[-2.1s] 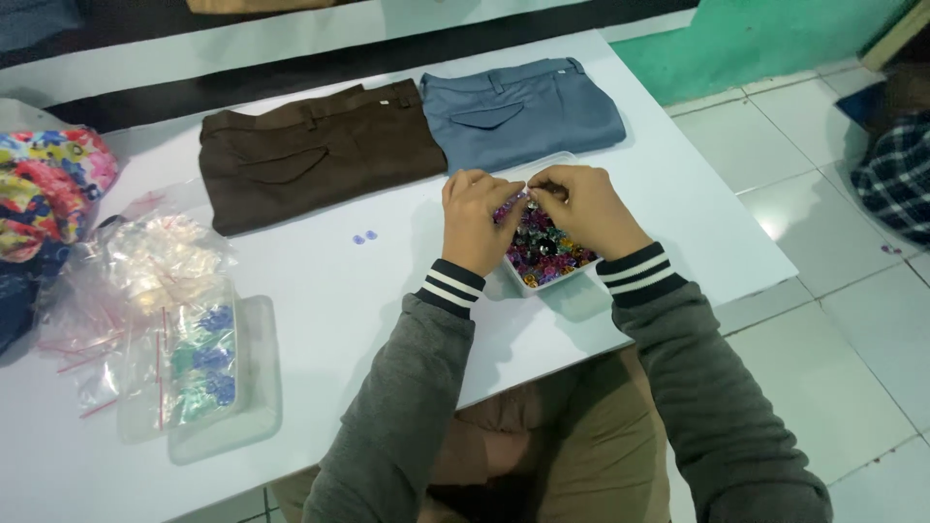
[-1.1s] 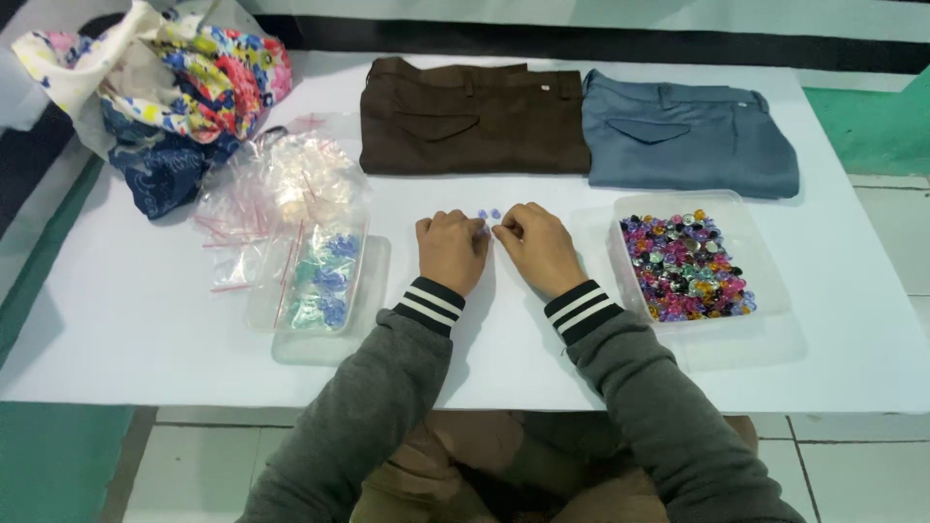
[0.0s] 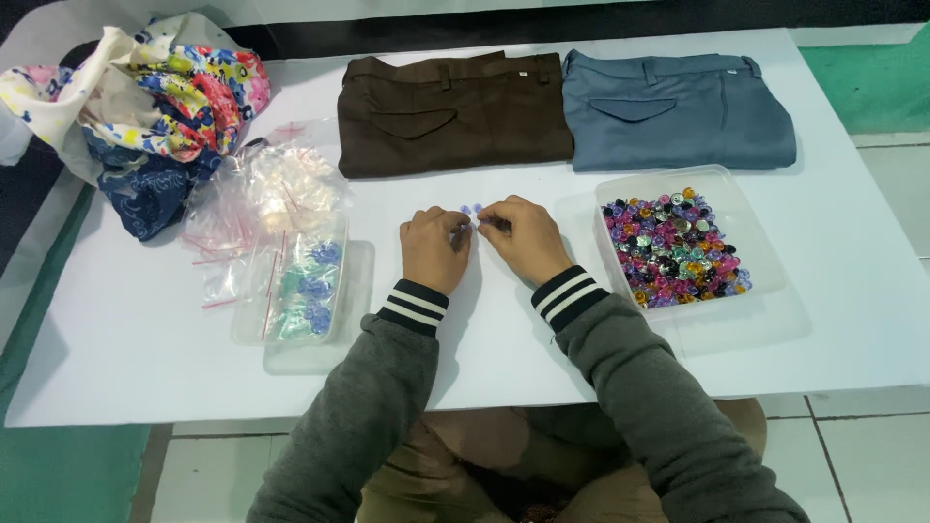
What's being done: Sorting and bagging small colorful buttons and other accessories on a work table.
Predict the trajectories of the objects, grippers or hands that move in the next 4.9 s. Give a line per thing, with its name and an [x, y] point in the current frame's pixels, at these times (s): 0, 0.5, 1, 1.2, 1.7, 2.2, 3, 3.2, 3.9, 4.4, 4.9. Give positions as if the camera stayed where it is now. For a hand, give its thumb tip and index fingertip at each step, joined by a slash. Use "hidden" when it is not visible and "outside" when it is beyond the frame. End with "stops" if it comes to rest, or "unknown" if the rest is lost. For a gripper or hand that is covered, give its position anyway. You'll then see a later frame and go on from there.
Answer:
left hand: [464, 232]/[465, 226] [463, 224]/[462, 224] [461, 224]/[460, 222] [460, 222]/[459, 217] [454, 236]/[451, 222] [495, 302]/[477, 292] [658, 222]/[656, 232] [641, 213]/[664, 214] [642, 220]/[666, 224] [629, 218]/[655, 216] [635, 217]/[652, 220]
right hand: [487, 226]/[480, 219] [489, 219]/[481, 216] [491, 219]/[487, 214] [494, 218]/[487, 213] [500, 228]/[497, 217] [524, 290]/[512, 275] [734, 270]/[711, 201] [731, 269]/[702, 199] [711, 247]/[696, 200] [699, 239]/[677, 222] [687, 232]/[663, 221]

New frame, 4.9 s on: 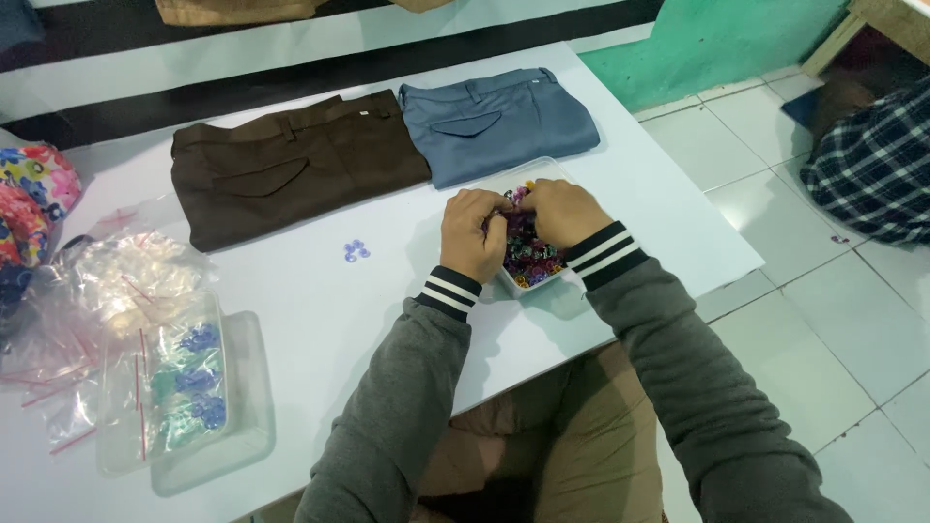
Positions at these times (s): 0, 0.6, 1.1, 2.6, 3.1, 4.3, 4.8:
left hand: [497, 213]/[512, 212] [497, 213]/[512, 210] [498, 214]/[512, 210] [519, 208]/[521, 195] [511, 222]/[518, 200] [509, 198]/[515, 185] [497, 219]/[503, 216]
right hand: [542, 215]/[523, 211] [536, 203]/[525, 194] [534, 215]/[518, 201] [524, 193]/[516, 205] [530, 213]/[517, 197] [527, 203]/[514, 189] [529, 201]/[521, 190]

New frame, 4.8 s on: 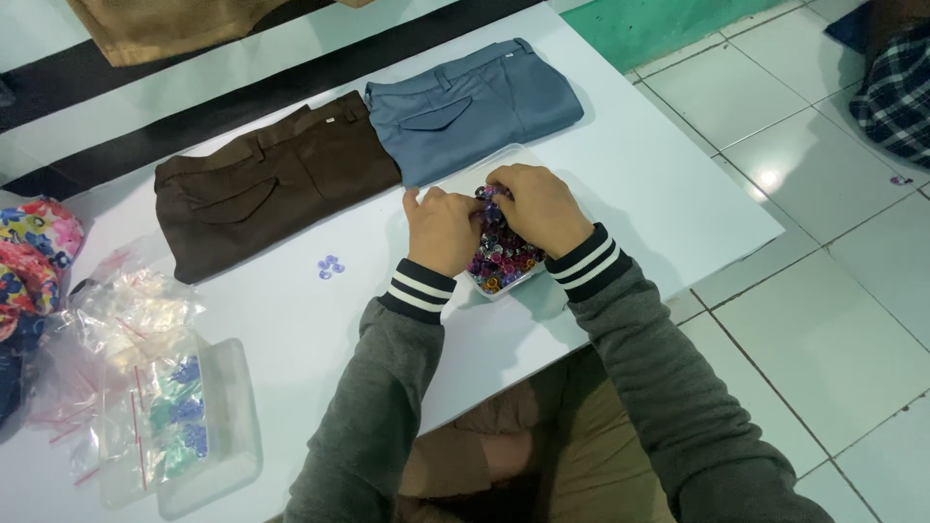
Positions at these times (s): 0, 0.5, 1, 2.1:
left hand: [470, 217]/[477, 213] [482, 216]/[480, 204] [477, 213]/[482, 194] [472, 218]/[489, 190]
right hand: [497, 196]/[488, 184] [509, 185]/[501, 178] [508, 166]/[494, 154] [517, 173]/[496, 139]

